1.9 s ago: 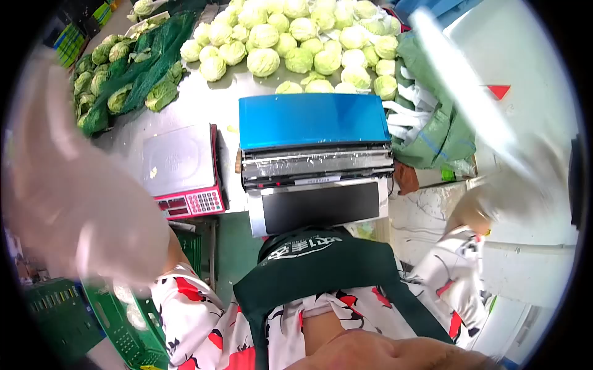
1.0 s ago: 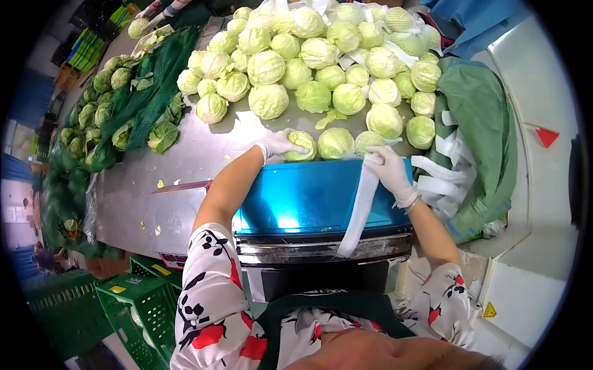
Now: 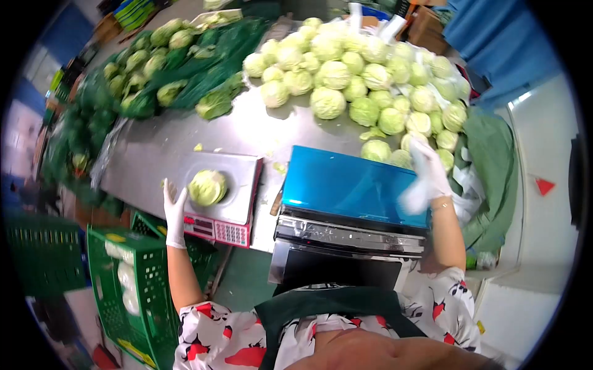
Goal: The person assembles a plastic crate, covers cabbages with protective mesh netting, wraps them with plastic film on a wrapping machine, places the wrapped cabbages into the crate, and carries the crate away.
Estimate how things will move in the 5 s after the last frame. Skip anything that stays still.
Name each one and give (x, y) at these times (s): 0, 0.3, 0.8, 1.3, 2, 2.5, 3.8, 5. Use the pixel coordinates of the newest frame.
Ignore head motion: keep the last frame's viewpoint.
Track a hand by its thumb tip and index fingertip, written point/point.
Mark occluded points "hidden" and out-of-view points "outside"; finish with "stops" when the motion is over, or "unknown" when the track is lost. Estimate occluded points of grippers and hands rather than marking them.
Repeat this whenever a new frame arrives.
small pale green cabbage: (208, 188) (208, 188) (208, 188) (212, 176) (210, 173) (218, 170) (355, 207) (355, 207)
small pale green cabbage: (381, 100) (381, 100) (381, 100) (381, 100) (408, 85) (426, 116) (388, 212) (388, 212)
white foam mesh sleeve: (417, 190) (468, 188) (466, 241) (436, 182) (435, 176) (435, 171) (377, 268) (355, 271)
left hand: (186, 191)/(168, 179) (154, 224)/(145, 218) (185, 202)/(177, 193) (222, 179)/(194, 164) (220, 182)/(193, 163) (224, 171)/(207, 159) (391, 256)/(398, 257) (342, 273)/(350, 263)
right hand: (414, 154)/(410, 142) (440, 159)/(430, 150) (462, 181)/(458, 172) (421, 124)/(424, 121) (394, 103)/(397, 97) (411, 140)/(419, 118) (424, 241)/(424, 227) (391, 271)/(392, 269)

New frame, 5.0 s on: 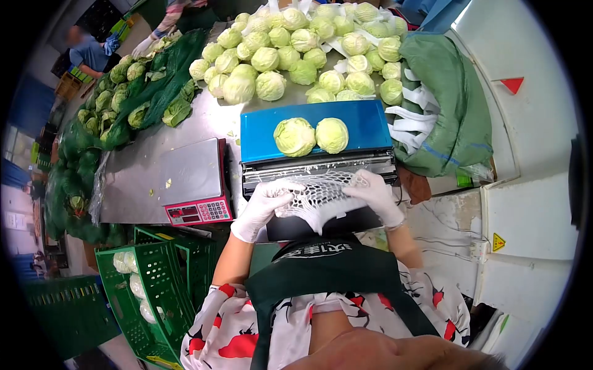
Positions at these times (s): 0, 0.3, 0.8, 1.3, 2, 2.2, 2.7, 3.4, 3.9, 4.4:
small pale green cabbage: (295, 137) (295, 137) (296, 123) (300, 133) (300, 133) (300, 133) (300, 133) (298, 134) (309, 220) (307, 216)
small pale green cabbage: (332, 135) (332, 135) (338, 122) (335, 130) (335, 130) (335, 130) (335, 130) (334, 134) (344, 221) (343, 215)
white foam mesh sleeve: (318, 196) (313, 143) (315, 124) (317, 129) (317, 129) (317, 129) (317, 129) (315, 133) (325, 220) (324, 216)
clear plastic film sheet: hidden hidden hidden hidden (311, 172) (310, 173) (318, 166) (315, 140) (323, 217) (325, 218)
left hand: (291, 189)/(299, 181) (278, 131)/(262, 128) (281, 105)/(296, 103) (288, 112)/(288, 90) (256, 149)/(242, 135) (260, 175)/(235, 159) (255, 170)/(262, 159) (294, 131)/(290, 122) (295, 206)/(304, 217) (285, 233)/(286, 217)
right hand: (351, 184)/(353, 183) (349, 122)/(360, 126) (341, 102)/(331, 103) (354, 91)/(354, 85) (366, 137)/(382, 127) (361, 161)/(376, 152) (397, 172)/(390, 170) (331, 123)/(331, 116) (344, 197)/(332, 209) (364, 224)/(363, 221)

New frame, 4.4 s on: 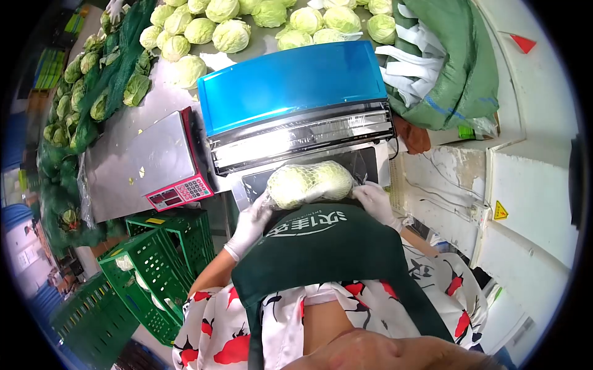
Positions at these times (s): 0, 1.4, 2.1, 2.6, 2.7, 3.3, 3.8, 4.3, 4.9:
small pale green cabbage: (291, 186) (262, 224) (167, 268) (148, 331) (165, 330) (163, 336) hidden hidden hidden
small pale green cabbage: (332, 180) (307, 227) (142, 235) (161, 325) (178, 326) hidden hidden hidden hidden
large pale green cabbage: (189, 71) (189, 71) (189, 71) (189, 71) (189, 71) (189, 71) (191, 74) (165, 72) (279, 84)
white foam mesh sleeve: (310, 183) (280, 225) (152, 257) (153, 329) (170, 328) (163, 336) hidden hidden hidden
white foam mesh sleeve: hidden hidden hidden hidden hidden hidden hidden (395, 53) (436, 102)
clear plastic film sheet: (311, 186) (279, 225) (151, 258) (153, 329) (170, 328) (163, 336) hidden hidden hidden
left hand: (268, 209)/(267, 189) (233, 195)/(266, 187) (154, 261)/(152, 244) (151, 326)/(150, 331) (165, 325)/(162, 327) (123, 187)/(112, 177) (183, 60)/(188, 62) (143, 68)/(163, 62) (286, 87)/(268, 46)
right hand: (356, 191)/(355, 186) (299, 199)/(284, 198) (305, 195)/(296, 177) (316, 183)/(317, 171) (309, 187)/(310, 168) (373, 222)/(377, 220) (405, 80)/(408, 68) (398, 26)/(401, 27) (417, 17)/(407, 27)

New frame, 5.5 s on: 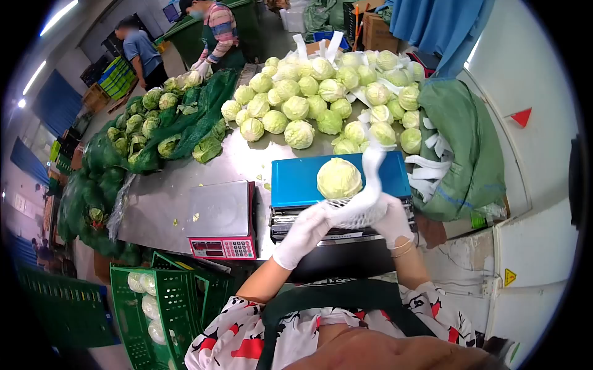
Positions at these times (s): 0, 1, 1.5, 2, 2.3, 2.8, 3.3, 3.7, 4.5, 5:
large pale green cabbage: (339, 180) (339, 180) (333, 193) (341, 179) (341, 182) (343, 183) (343, 183) (343, 183) (349, 253) (339, 265)
white foam mesh sleeve: (365, 194) (337, 180) (339, 180) (336, 168) (339, 178) (344, 181) (344, 181) (344, 181) (350, 253) (339, 266)
clear plastic film sheet: hidden hidden hidden hidden hidden (335, 219) (333, 222) (336, 183) (344, 248) (337, 265)
left hand: (324, 211)/(338, 202) (308, 169)/(311, 173) (314, 170)/(333, 169) (317, 145)/(324, 133) (325, 187)/(313, 173) (282, 211)/(271, 195) (286, 223)/(285, 215) (299, 210)/(283, 168) (332, 246)/(335, 236) (320, 255)/(330, 268)
right hand: (361, 209)/(361, 198) (366, 157)/(362, 165) (353, 148)/(347, 154) (356, 165)/(353, 161) (358, 170)/(355, 166) (392, 192)/(407, 185) (381, 217)/(379, 212) (413, 192)/(411, 175) (368, 231)/(356, 241) (359, 247)/(344, 261)

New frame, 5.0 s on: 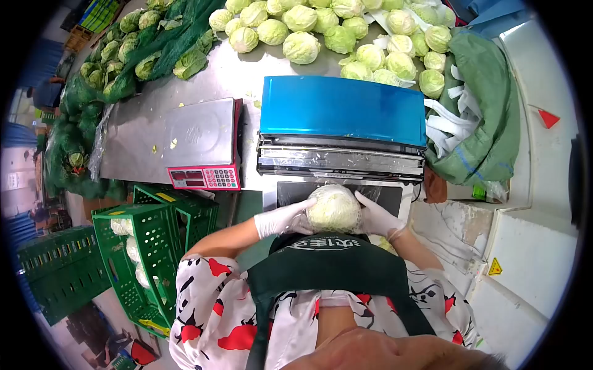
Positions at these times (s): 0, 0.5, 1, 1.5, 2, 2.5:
large pale green cabbage: (334, 209) (335, 206) (343, 226) (311, 237) (212, 270) (143, 313)
white foam mesh sleeve: (334, 209) (335, 206) (344, 225) (314, 236) (213, 268) (143, 313)
clear plastic film sheet: (332, 209) (331, 209) (342, 226) (309, 239) (212, 270) (143, 312)
left hand: (315, 198)/(323, 211) (285, 213)/(291, 202) (321, 235)/(318, 231) (286, 215)/(307, 205) (185, 280)/(187, 261) (137, 328)/(140, 317)
right hand: (360, 193)/(341, 205) (385, 207)/(380, 215) (349, 224)/(348, 225) (310, 205)/(307, 198) (232, 172)/(228, 170) (155, 255)/(156, 253)

